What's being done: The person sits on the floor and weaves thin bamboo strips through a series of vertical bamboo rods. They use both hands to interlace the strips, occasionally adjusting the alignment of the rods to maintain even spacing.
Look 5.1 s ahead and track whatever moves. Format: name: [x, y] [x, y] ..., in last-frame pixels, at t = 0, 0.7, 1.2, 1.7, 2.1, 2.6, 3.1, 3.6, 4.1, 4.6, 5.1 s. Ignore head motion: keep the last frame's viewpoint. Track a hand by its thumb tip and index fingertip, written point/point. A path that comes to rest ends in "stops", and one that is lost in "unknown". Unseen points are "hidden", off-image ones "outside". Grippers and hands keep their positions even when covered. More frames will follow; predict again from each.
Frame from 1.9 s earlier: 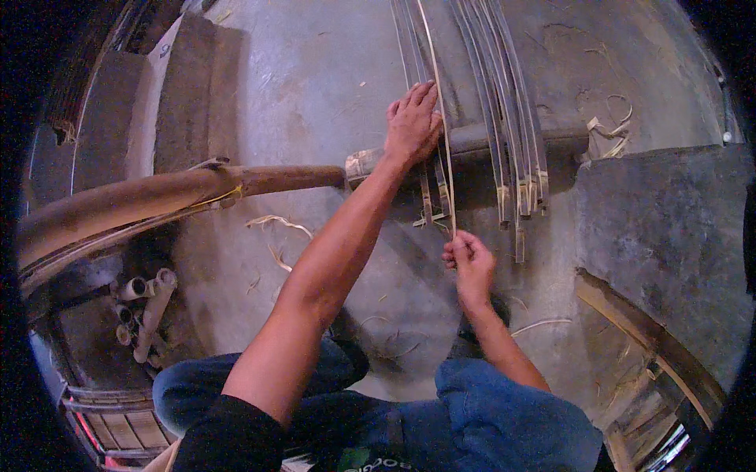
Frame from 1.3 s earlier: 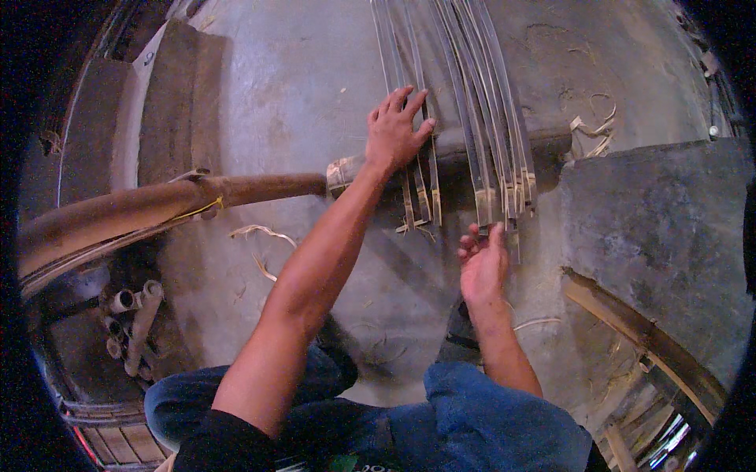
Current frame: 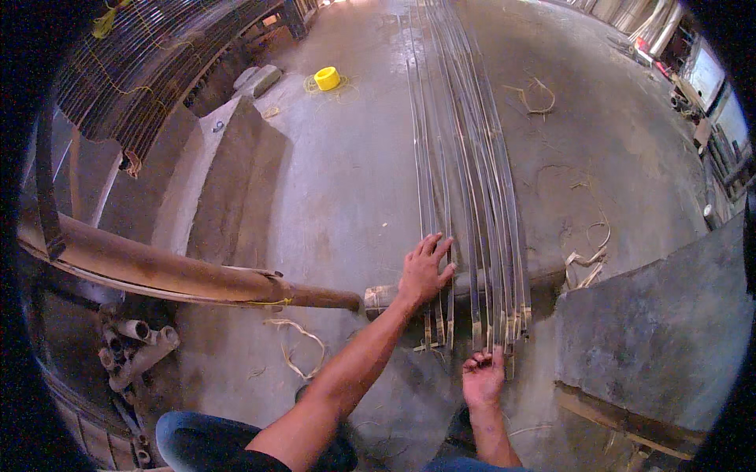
thin dark bamboo strip: [469, 212] [462, 196] [455, 249] [446, 259] [445, 265] [450, 218] [445, 212] [442, 268] [438, 273] [418, 286] [448, 277]
left hand: [453, 265]/[448, 237] [446, 267]/[442, 242] [441, 252]/[437, 229] [434, 251]/[433, 232] [434, 250]/[433, 232] [443, 260]/[431, 236] [441, 262]/[431, 235] [434, 249]/[433, 230] stops
right hand: [489, 351]/[484, 346] [472, 311]/[471, 294] [462, 325]/[459, 317] [452, 348]/[453, 348] [451, 348]/[453, 343] [461, 335]/[452, 327] [449, 329]/[454, 314] [447, 357]/[445, 351] [439, 364]/[442, 360] [418, 390]/[422, 381] [460, 369]/[464, 366]

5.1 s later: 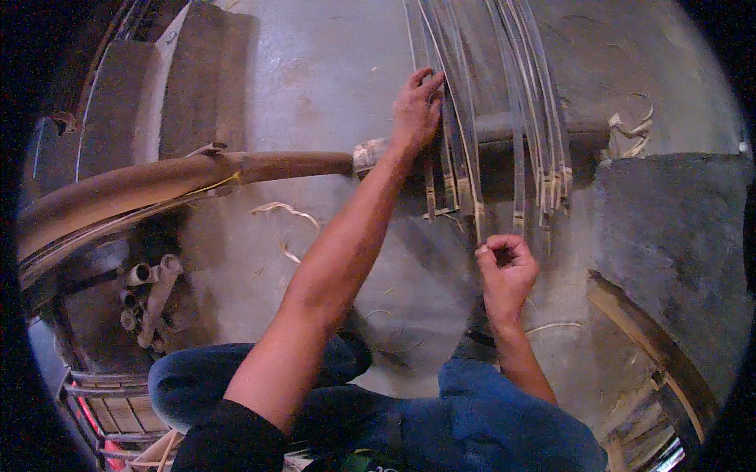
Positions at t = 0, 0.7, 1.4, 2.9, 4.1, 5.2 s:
thin dark bamboo strip: [463, 124] [435, 52] [479, 120] hidden hidden hidden
thin dark bamboo strip: hidden hidden hidden [481, 92] [493, 120] [453, 111]
left hand: [441, 97]/[441, 74] [438, 108]/[429, 78] [467, 108]/[457, 84] [404, 81]/[413, 77] [446, 108]/[429, 72] [439, 101]/[431, 72]
right hand: [483, 248]/[488, 243] [449, 246]/[449, 209] [484, 228]/[488, 222] [437, 203]/[420, 202] [505, 187]/[504, 169] [467, 228]/[466, 222]

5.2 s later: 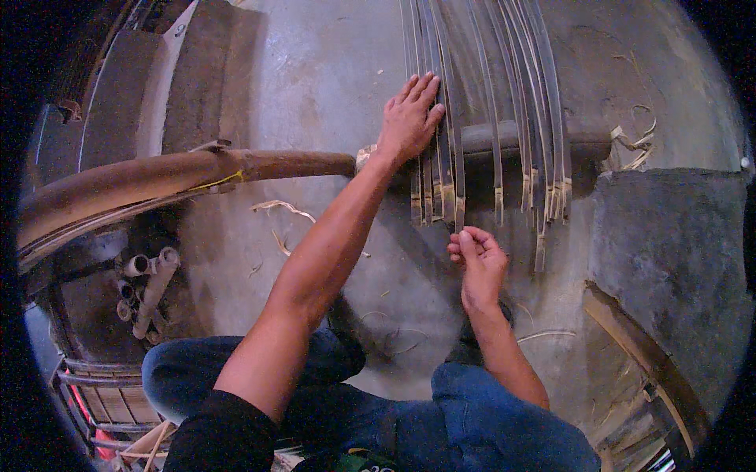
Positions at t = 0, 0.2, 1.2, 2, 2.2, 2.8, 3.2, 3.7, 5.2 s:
thin dark bamboo strip: [455, 118] [453, 116] [399, 137] [408, 140] [457, 134] [457, 132] [457, 132] hidden hidden
thin dark bamboo strip: [494, 112] [494, 112] [494, 112] [494, 112] [494, 112] [486, 133] [446, 132] [450, 137] hidden
thin dark bamboo strip: hidden hidden hidden hidden hidden hidden hidden [522, 130] [478, 79]
left hand: [441, 108]/[434, 78] [439, 108]/[433, 79] [442, 109]/[434, 80] [440, 109]/[433, 80] [438, 109]/[432, 80] [451, 118]/[438, 81] [440, 108]/[442, 83] [446, 110]/[444, 82] [451, 127]/[442, 91]
right hand: [463, 235]/[463, 229] [464, 224]/[464, 220] [393, 300]/[399, 257] [404, 291]/[411, 250] [455, 250]/[462, 233] [482, 229]/[486, 213] [453, 238]/[458, 228] [462, 223]/[460, 221] [492, 199]/[505, 175]

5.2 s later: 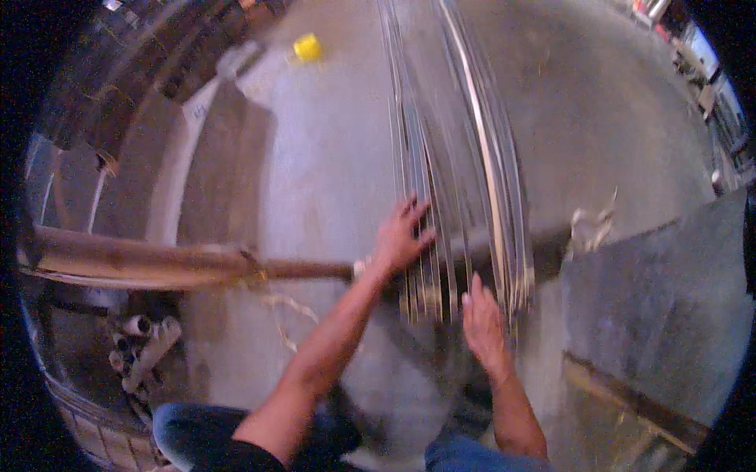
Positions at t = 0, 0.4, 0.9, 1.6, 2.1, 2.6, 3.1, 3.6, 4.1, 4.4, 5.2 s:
thin dark bamboo strip: [455, 189] [465, 224] [455, 219] [446, 219] [441, 221] hidden hidden hidden hidden hidden hidden
thin dark bamboo strip: hidden [484, 217] [484, 217] [484, 217] [464, 211] [415, 175] [415, 167] [405, 159] [427, 182] [438, 229] [427, 231]
left hand: [434, 233]/[426, 202] [435, 229]/[426, 197] [435, 228]/[425, 196] [433, 227]/[425, 197] [436, 234]/[424, 199] [437, 237]/[424, 202] [437, 236]/[423, 201] [437, 236]/[424, 202] [418, 223]/[412, 199] [416, 216]/[413, 194] [414, 215]/[410, 193]
right hand: [469, 293]/[480, 271] [470, 323]/[474, 310] [461, 313]/[463, 301] [445, 318]/[452, 313] [482, 306]/[477, 301] [429, 300]/[430, 285] [430, 296]/[428, 282] [425, 298]/[425, 285] [440, 328]/[445, 321] [448, 327]/[454, 327] [433, 316]/[434, 316]

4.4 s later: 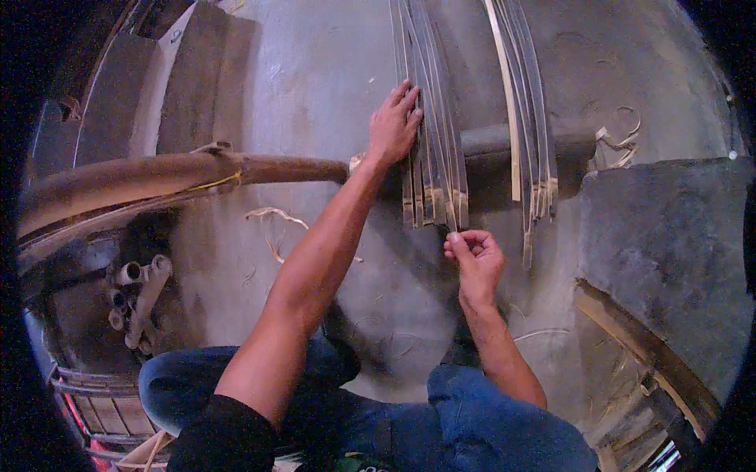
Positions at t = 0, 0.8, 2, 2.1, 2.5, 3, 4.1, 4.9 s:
pale-sided bamboo strip: [510, 104] [510, 104] [510, 104] [510, 104] [510, 104] [510, 104] [488, 35] [461, 32]
left hand: [418, 111]/[414, 88] [416, 110]/[411, 88] [148, 471]/[119, 458] [167, 460]/[139, 449] [187, 397]/[161, 383] [241, 427]/[219, 427] [456, 139]/[455, 106] [456, 133]/[446, 99]
right hand: [454, 231]/[461, 232] [437, 218]/[438, 219] [658, 240]/[655, 228] [645, 244]/[643, 233] [637, 246]/[637, 236] [631, 264]/[634, 251] [498, 201]/[494, 194] [484, 166]/[492, 140]

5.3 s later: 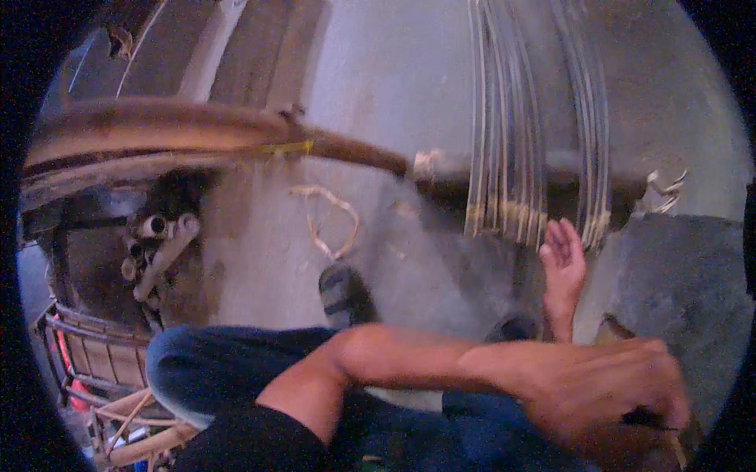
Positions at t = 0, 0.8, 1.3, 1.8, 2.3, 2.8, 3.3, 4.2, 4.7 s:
pale-sided bamboo strip: [537, 124] [557, 136] [515, 129] [523, 139] hidden hidden hidden hidden hidden
thin dark bamboo strip: hidden hidden [583, 147] [583, 147] [541, 89] [529, 59] [513, 134] [520, 137] hidden
left hand: outside/[631, 458] [624, 302]/[613, 281] [505, 147]/[504, 116] [515, 155]/[505, 113] [511, 165]/[513, 126] [510, 167]/[510, 130] [518, 156]/[517, 116] [508, 145]/[498, 108] [508, 152]/[494, 106]
right hand: [540, 244]/[558, 220] [544, 251]/[546, 240] [509, 249]/[511, 244] [511, 240]/[513, 239] [518, 249]/[519, 231] [520, 217]/[524, 200] [501, 256]/[506, 242] [513, 238]/[513, 241] [583, 251]/[574, 251]

